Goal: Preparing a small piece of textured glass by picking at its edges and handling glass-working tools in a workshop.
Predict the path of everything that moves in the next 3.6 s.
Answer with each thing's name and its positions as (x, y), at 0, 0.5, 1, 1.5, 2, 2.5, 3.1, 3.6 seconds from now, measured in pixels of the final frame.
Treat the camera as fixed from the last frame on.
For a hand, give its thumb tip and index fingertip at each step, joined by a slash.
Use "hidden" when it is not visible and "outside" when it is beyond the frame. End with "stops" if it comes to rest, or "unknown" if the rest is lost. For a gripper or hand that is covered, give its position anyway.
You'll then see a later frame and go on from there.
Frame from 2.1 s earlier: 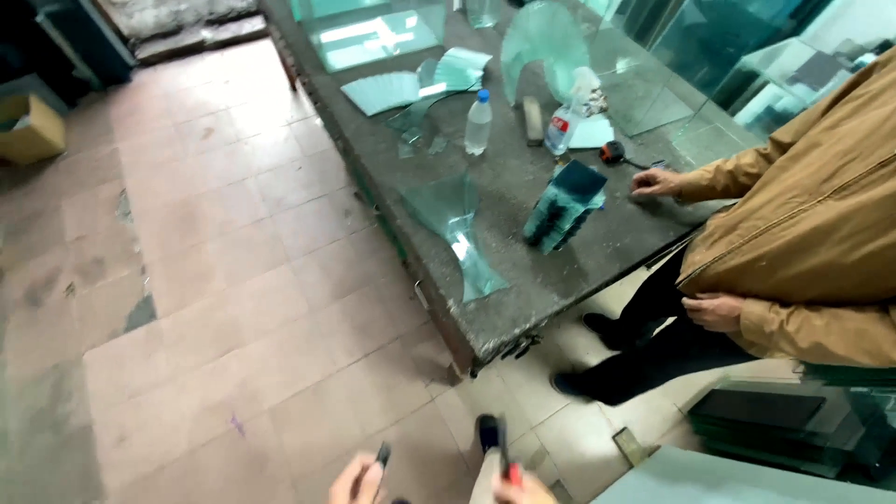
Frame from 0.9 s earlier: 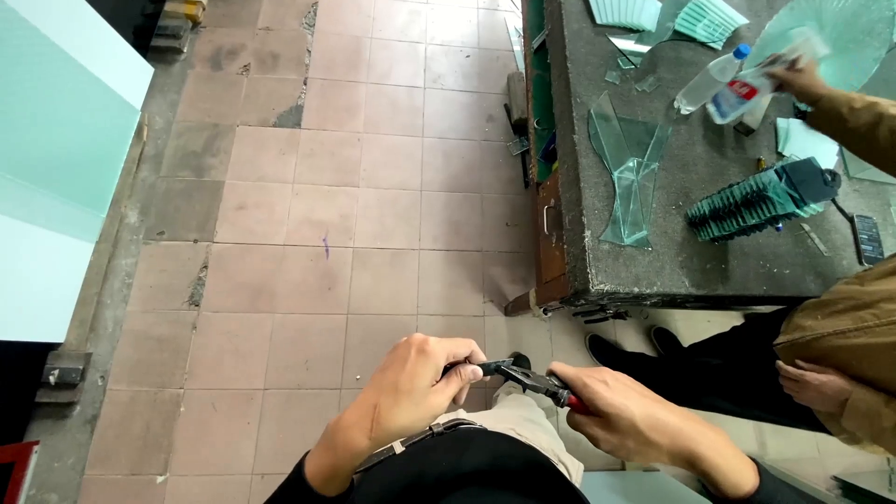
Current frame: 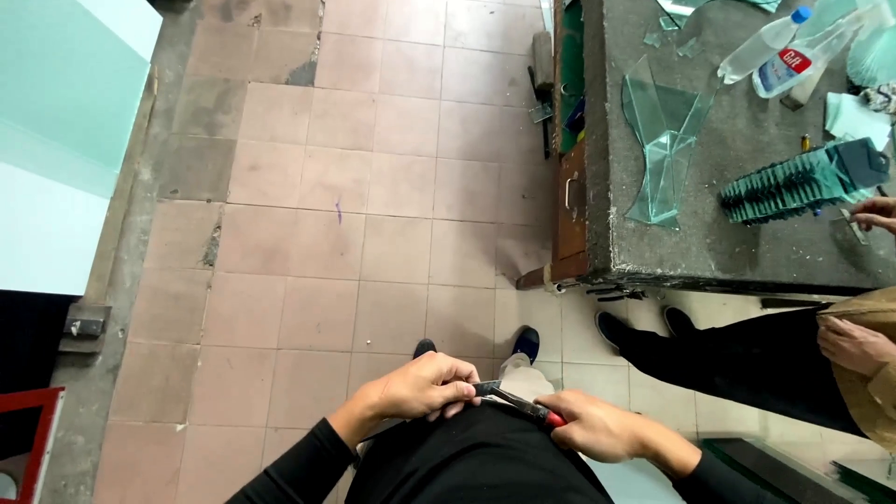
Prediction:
red-handled pliers: (538, 412) (535, 411) (530, 407) (530, 409) (568, 366) (664, 279) (672, 265) (603, 305)
dark snap-off knife blade: (477, 389) (472, 388) (474, 380) (477, 380) (525, 318) (661, 235) (659, 240) (591, 262)
left hand: (472, 390)/(470, 408) (468, 391)/(452, 410) (470, 384)/(451, 400) (475, 385)/(452, 395) (488, 321)/(499, 308) (528, 351)/(532, 357) (497, 367)/(507, 371) (584, 269)/(580, 267)
right hand: (559, 435)/(566, 424) (555, 435)/(559, 426) (550, 431)/(515, 410) (553, 434)/(519, 419) (580, 391)/(583, 385) (664, 294)/(675, 291) (677, 275)/(685, 271) (606, 329)/(612, 322)

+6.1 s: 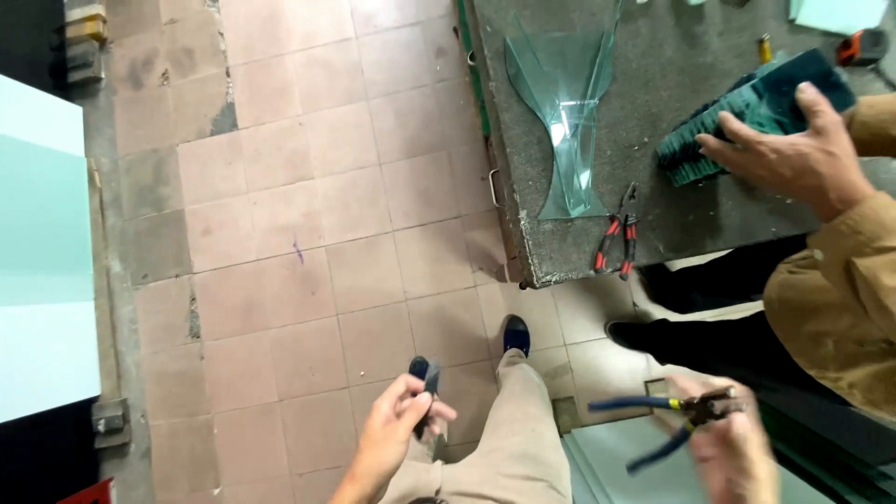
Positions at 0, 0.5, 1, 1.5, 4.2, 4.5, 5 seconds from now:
blue-handled flat-jaw glass pliers: (676, 420) (465, 442) (390, 462) (372, 467) (355, 453) (364, 444) (355, 447)
dark snap-off knife blade: (428, 393) (371, 420) (321, 450) (341, 426) (330, 408) (341, 399) (310, 406)
left hand: (428, 395)/(424, 406) (370, 423)/(374, 414) (305, 452)/(316, 447) (308, 449)/(320, 446) unknown
right hand: (698, 410)/(692, 399) (449, 466)/(448, 415) (386, 484)/(373, 446) (356, 494)/(349, 452) (368, 501)/(329, 451) (364, 470)/(334, 441) (370, 492)/(334, 458)

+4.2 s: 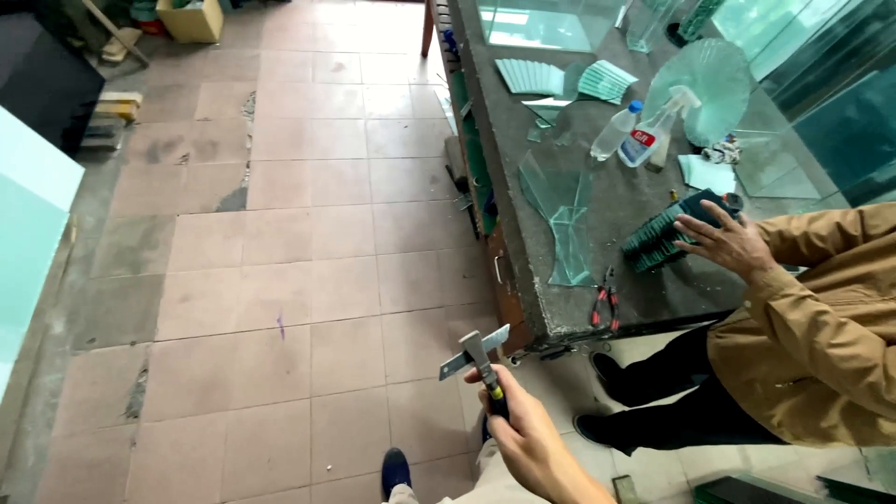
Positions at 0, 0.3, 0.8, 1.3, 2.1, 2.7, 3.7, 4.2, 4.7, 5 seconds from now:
blue-handled flat-jaw glass pliers: (493, 386) (499, 379) (492, 382) (484, 380) (476, 376) (467, 389) (473, 399) (478, 402) (481, 380) (462, 373)
dark snap-off knife blade: (473, 353) (481, 346) (472, 339) (455, 337) (444, 338) (433, 353) (435, 363) (436, 376) (444, 346) (450, 325)
right hand: (505, 423)/(469, 388) (499, 400)/(473, 381) (504, 416)/(473, 394) (495, 415)/(460, 379) (481, 403)/(459, 367) (478, 417)/(448, 373) (487, 429)/(457, 374) (492, 433)/(462, 375) (477, 384)/(457, 370) (458, 369)/(456, 375)

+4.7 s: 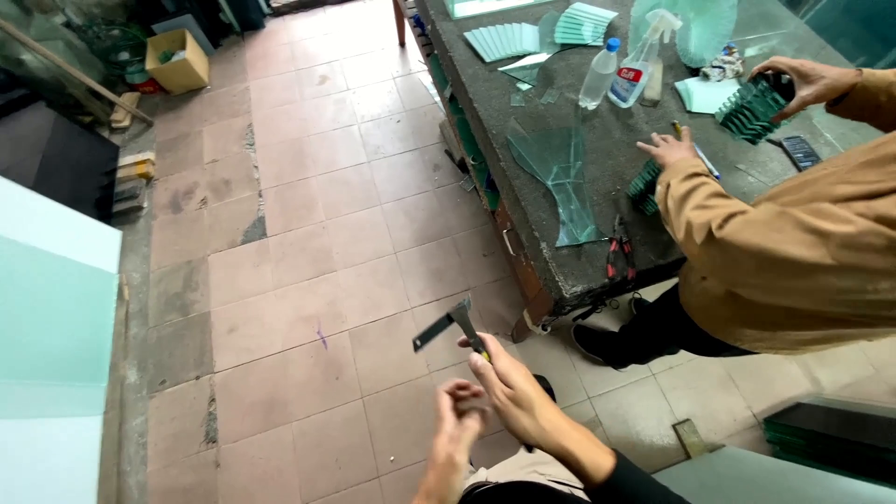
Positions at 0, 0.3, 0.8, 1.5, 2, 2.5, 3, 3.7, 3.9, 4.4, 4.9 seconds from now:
red-handled pliers: (619, 248) (619, 248) (619, 248) (618, 255) (530, 372) (506, 384) (500, 392) (493, 402) (492, 389) (487, 369) (500, 315)
blue-handled flat-jaw glass pliers: (480, 350) (471, 347) (470, 340) (484, 370) (470, 425) (458, 447) (452, 448) (451, 440) (438, 439) (401, 443) (410, 439)
dark snap-off knife blade: (440, 325) (451, 304) (447, 303) (457, 335) (443, 384) (429, 406) (423, 404) (428, 403) (415, 405) (356, 413) (358, 402)
left hand: (473, 412)/(471, 389) (490, 398)/(476, 359) (491, 360)/(485, 369) (500, 386)/(505, 399) (484, 440)/(487, 443) (471, 464)/(477, 473) (473, 471)/(474, 482) (474, 479)/(465, 479) (464, 473)/(455, 472) (429, 449)/(430, 464) (436, 458)/(434, 466)
right hand: (475, 355)/(458, 345) (462, 344)/(463, 350) (536, 297)/(536, 284) (611, 271)/(625, 278) (560, 387)/(539, 384) (539, 392)/(530, 385) (534, 404)/(530, 391) (518, 429)/(512, 418) (515, 419)/(509, 404) (510, 395)/(502, 387) (519, 339)/(498, 337)

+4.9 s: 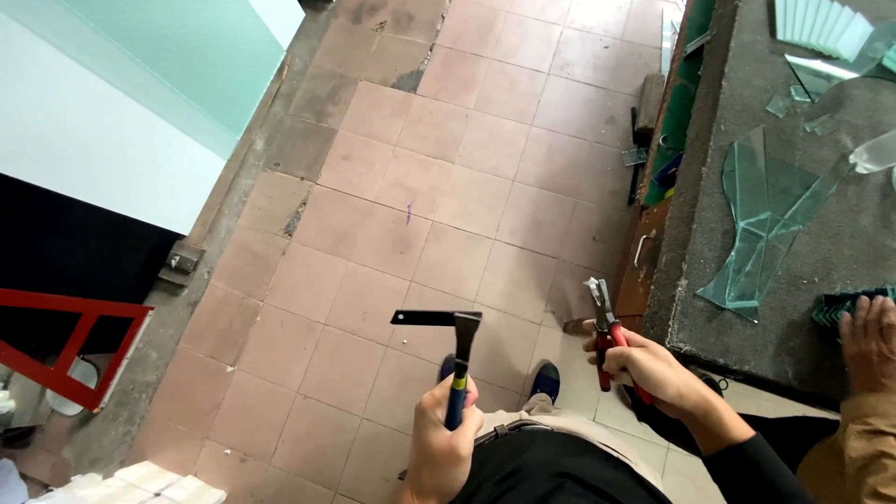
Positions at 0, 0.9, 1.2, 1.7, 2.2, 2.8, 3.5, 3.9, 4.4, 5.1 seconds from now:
red-handled pliers: (608, 332) (633, 350) (637, 375) (646, 383) (654, 379) (642, 379) (622, 391) (620, 390) (622, 394) (616, 400)
blue-handled flat-jaw glass pliers: (459, 381) (501, 384) (510, 390) (520, 393) (520, 391) (516, 397) (518, 395) (512, 396) (511, 399) (508, 403)
dark snap-off knife blade: (435, 318) (496, 323) (510, 329) (529, 335) (532, 336) (525, 336) (522, 333) (519, 333) (521, 336) (518, 341)
left hand: (471, 412)/(467, 419) (515, 407)/(507, 388) (524, 413)/(501, 375) (522, 416)/(516, 394) (518, 414)/(525, 378) (529, 416)/(519, 398) (521, 412)/(527, 417) stops
right hand: (607, 364)/(585, 345) (645, 380)/(616, 351) (650, 402)/(623, 357) (654, 400)/(663, 397) (660, 396)/(689, 403) (660, 401)/(676, 401) (634, 421)/(640, 411) (632, 421)/(637, 411) (638, 425)/(643, 414) (629, 432)/(637, 425)

